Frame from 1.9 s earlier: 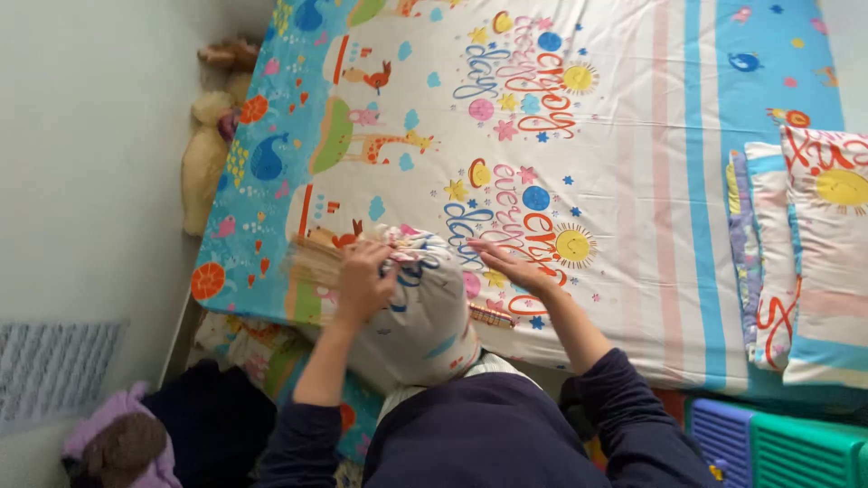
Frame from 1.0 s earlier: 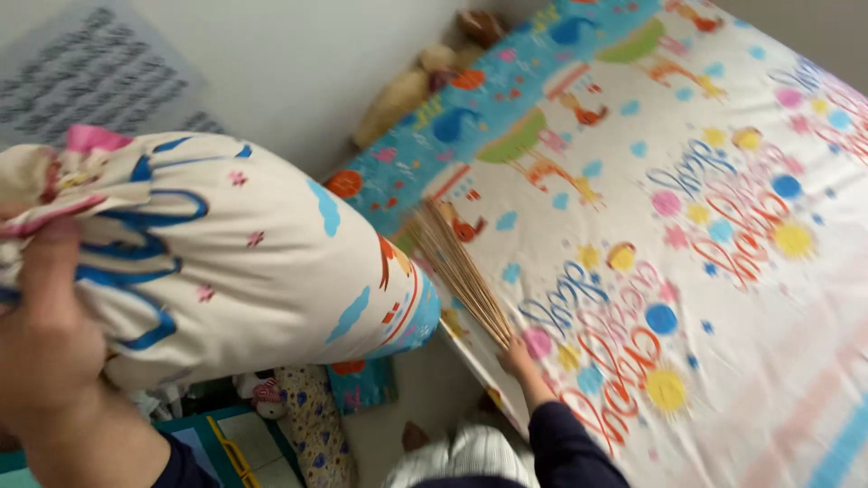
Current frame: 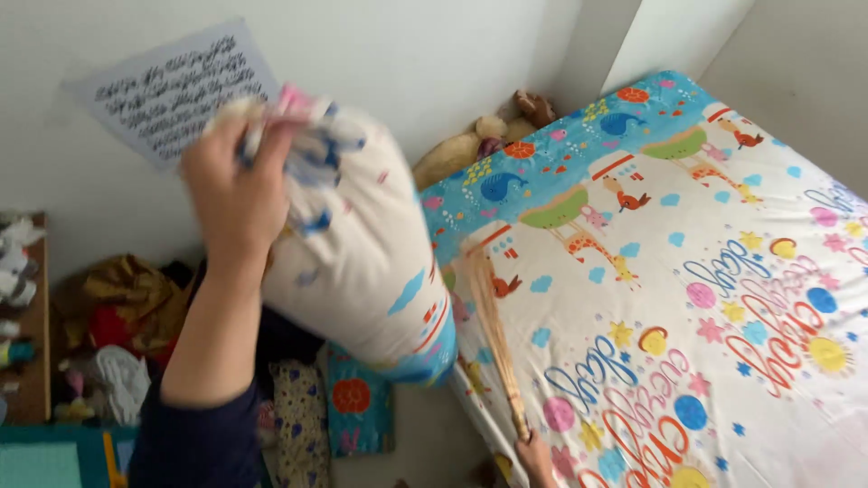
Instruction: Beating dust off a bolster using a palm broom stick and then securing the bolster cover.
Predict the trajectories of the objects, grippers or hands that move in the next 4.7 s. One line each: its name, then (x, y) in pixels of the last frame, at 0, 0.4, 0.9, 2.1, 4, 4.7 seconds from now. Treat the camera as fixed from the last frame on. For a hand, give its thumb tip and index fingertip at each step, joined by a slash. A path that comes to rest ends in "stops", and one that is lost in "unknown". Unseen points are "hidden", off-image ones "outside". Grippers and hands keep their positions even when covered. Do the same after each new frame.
cartoon-print bolster: (359, 244) (300, 221) (226, 306) (308, 328) (154, 267) (184, 269)
palm stick broom: (499, 346) (511, 306) (440, 221) (418, 376) (285, 294) (401, 382)
left hand: (289, 118)/(286, 122) (147, 41)/(130, 61) (159, 182)/(155, 207) (218, 261)/(229, 274) (23, 138)/(8, 148) outside
right hand: (519, 437)/(526, 430) (521, 395)/(518, 396) (465, 393)/(461, 363) (448, 406)/(449, 394) (382, 377)/(381, 365) (419, 401)/(416, 384)

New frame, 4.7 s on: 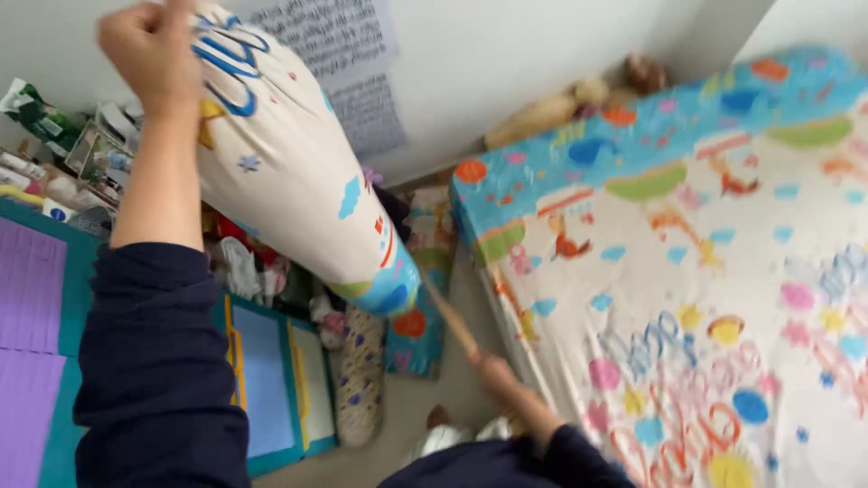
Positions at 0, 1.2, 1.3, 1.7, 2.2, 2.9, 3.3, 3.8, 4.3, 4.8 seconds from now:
cartoon-print bolster: (301, 174) (377, 209) (380, 213) (377, 227) (394, 257) (384, 249) (356, 180) (321, 168) (315, 182) (300, 154)
palm stick broom: (454, 325) (463, 126) (450, 136) (449, 143) (457, 156) (470, 194) (532, 184) (482, 229) (474, 273) (465, 256)
left hand: outside/(162, 43) (303, 38)/(283, 76) (317, 51)/(291, 91) (345, 84)/(319, 96) (384, 150)/(345, 140) (352, 154)/(343, 153) (296, 104)/(295, 109) (271, 58)/(263, 69) (237, 67)/(225, 81) (215, 56)/(218, 57)
right hand: (465, 348)/(465, 333) (433, 219)/(436, 182) (430, 224)/(432, 189) (418, 242)/(419, 225) (421, 265)/(426, 244) (456, 286)/(469, 290) (520, 261)/(514, 244) (472, 327)/(477, 329) (493, 319)/(499, 311) (475, 296)/(479, 280)

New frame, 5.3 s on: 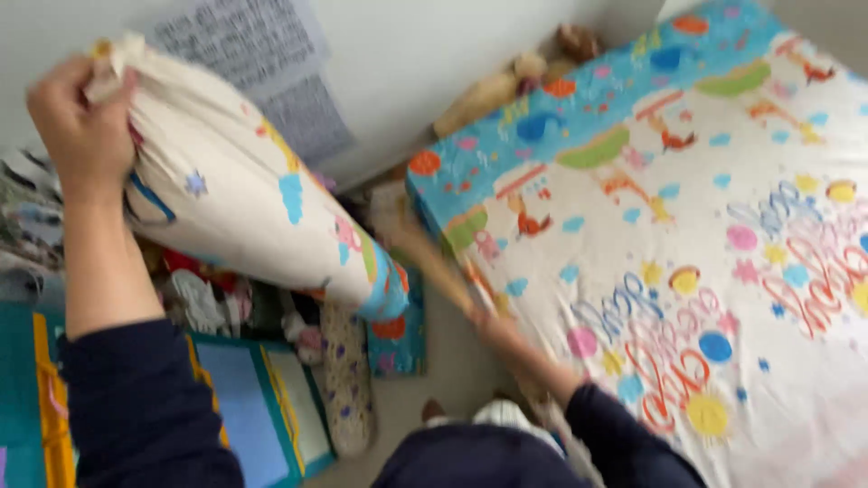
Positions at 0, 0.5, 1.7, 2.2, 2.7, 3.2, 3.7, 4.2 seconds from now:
cartoon-print bolster: (258, 197) (280, 225) (304, 210) (319, 241) (300, 251) (296, 242) (301, 236) (307, 236)
palm stick broom: (445, 278) (447, 297) (431, 187) (449, 194) (444, 192) (410, 194) (389, 202) (388, 198)
left hand: (135, 85)/(127, 107) (162, 103)/(155, 125) (222, 91)/(215, 111) (247, 140)/(244, 145) (208, 136)/(193, 141) (195, 116)/(192, 127) (213, 113)/(214, 136) (193, 119)/(205, 134)
right hand: (458, 317)/(456, 306) (461, 335)/(456, 319) (450, 284)/(446, 267) (465, 286)/(464, 273) (478, 307)/(476, 310) (449, 295)/(450, 280) (424, 300)/(425, 279) (422, 302)/(423, 274)

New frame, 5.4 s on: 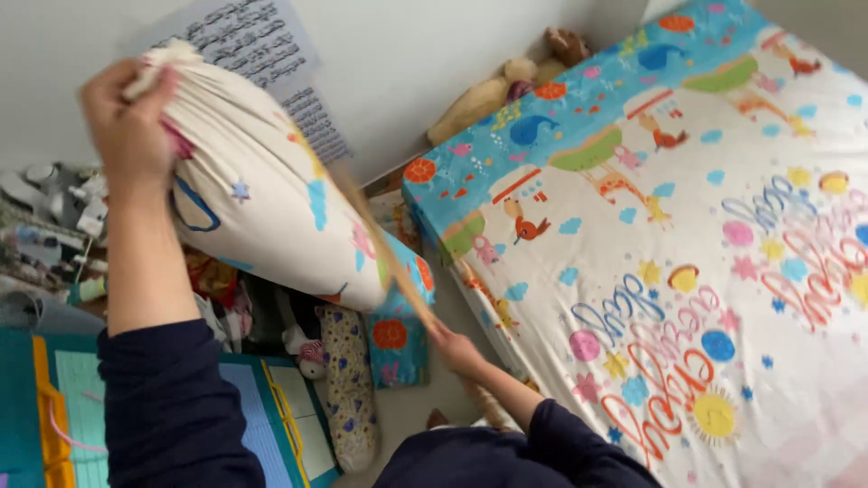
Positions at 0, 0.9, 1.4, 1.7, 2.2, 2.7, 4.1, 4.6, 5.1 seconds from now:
cartoon-print bolster: (287, 203) (366, 275) (366, 248) (362, 245) (311, 220) (301, 200) (293, 230) (307, 225) (317, 235)
palm stick broom: (404, 282) (412, 170) (426, 172) (427, 187) (443, 219) (451, 235) (450, 321) (430, 302) (417, 289)
left hand: (164, 76)/(164, 85) (305, 194)/(299, 197) (350, 154)/(267, 136) (334, 151)/(314, 153) (251, 132)/(244, 138) (230, 134)/(221, 121) (188, 128)/(197, 136) (214, 122)/(223, 145) (214, 139)/(228, 148)
right hand: (438, 330)/(438, 313) (409, 258)/(409, 243) (392, 266)/(402, 259) (405, 275)/(412, 269) (464, 278)/(456, 262) (478, 301)/(483, 288) (462, 333)/(464, 312) (454, 339)/(459, 316) (464, 345)/(469, 335)

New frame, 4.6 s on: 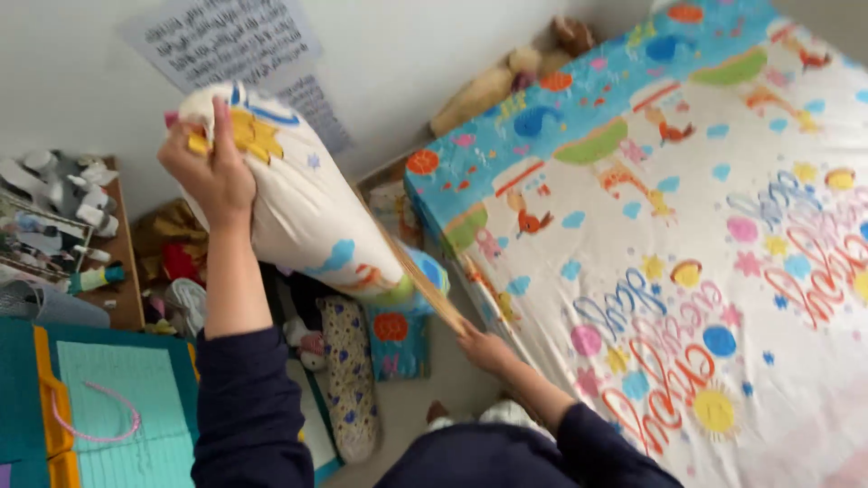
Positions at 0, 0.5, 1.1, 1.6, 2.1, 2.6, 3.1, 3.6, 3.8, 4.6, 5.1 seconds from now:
cartoon-print bolster: (312, 210) (322, 221) (332, 276) (345, 278) (347, 253) (337, 214) (340, 241) (345, 241) (353, 248) (338, 248) (323, 227)
palm stick broom: (431, 291) (425, 280) (466, 357) (459, 356) (431, 307) (441, 282) (443, 305) (440, 308) (477, 262) (447, 304) (446, 273)
left hand: (216, 101)/(225, 125) (216, 119)/(230, 129) (231, 163)/(212, 153) (270, 160)/(258, 144) (266, 131)/(264, 138) (263, 113)/(266, 125) (245, 118)/(253, 123) (276, 146)/(274, 139) (282, 157)/(281, 151) (261, 136)/(262, 144) (225, 136)/(218, 141)
right hand: (455, 329)/(461, 306) (465, 335)/(470, 325) (482, 367)/(480, 354) (486, 361)/(484, 353) (457, 334)/(459, 321) (463, 331)/(457, 310) (458, 339)/(460, 321) (466, 336)/(464, 323) (492, 300)/(493, 282) (483, 355)/(480, 332) (462, 344)/(461, 322)

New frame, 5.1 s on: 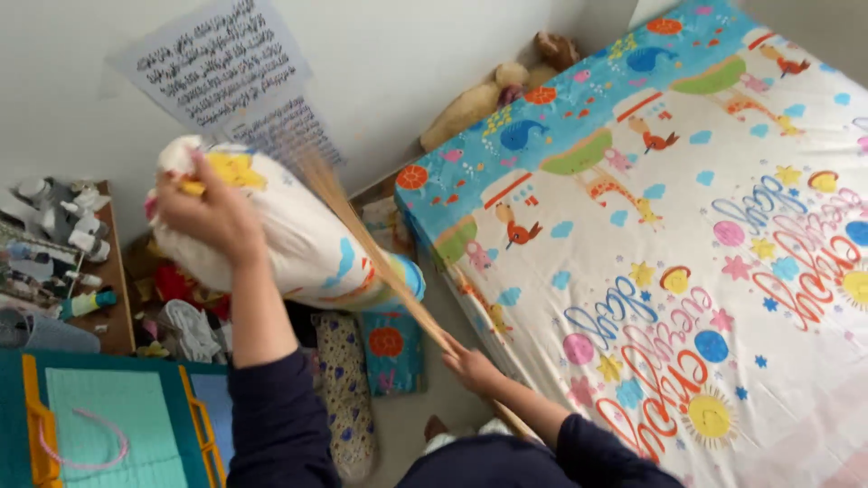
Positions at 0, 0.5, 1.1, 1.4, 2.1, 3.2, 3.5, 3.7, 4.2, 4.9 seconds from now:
cartoon-print bolster: (301, 241) (264, 226) (292, 251) (354, 263) (402, 253) (424, 159) (461, 186) (493, 198) (636, 198) (796, 296)
palm stick broom: (404, 296) (413, 275) (442, 288) (490, 148) (533, 196) (537, 61) stops
left hand: (195, 154)/(190, 158) (95, 135)/(102, 140) (152, 190)/(131, 194) (235, 208)/(212, 202) (308, 162)/(294, 160) (431, 103)/(426, 102) (520, 91)/(517, 92) (585, 126)/(572, 119) (635, 221)/(646, 156) (685, 300)/(691, 312)
right hand: (450, 353)/(450, 331) (465, 349)/(464, 322) (464, 348)/(458, 331) (488, 286)/(481, 268) (506, 317)/(504, 307) (438, 296)/(453, 246) (411, 267)/(444, 238) (440, 259)/(454, 242) (563, 251)/(574, 243) (782, 284)/(818, 305)

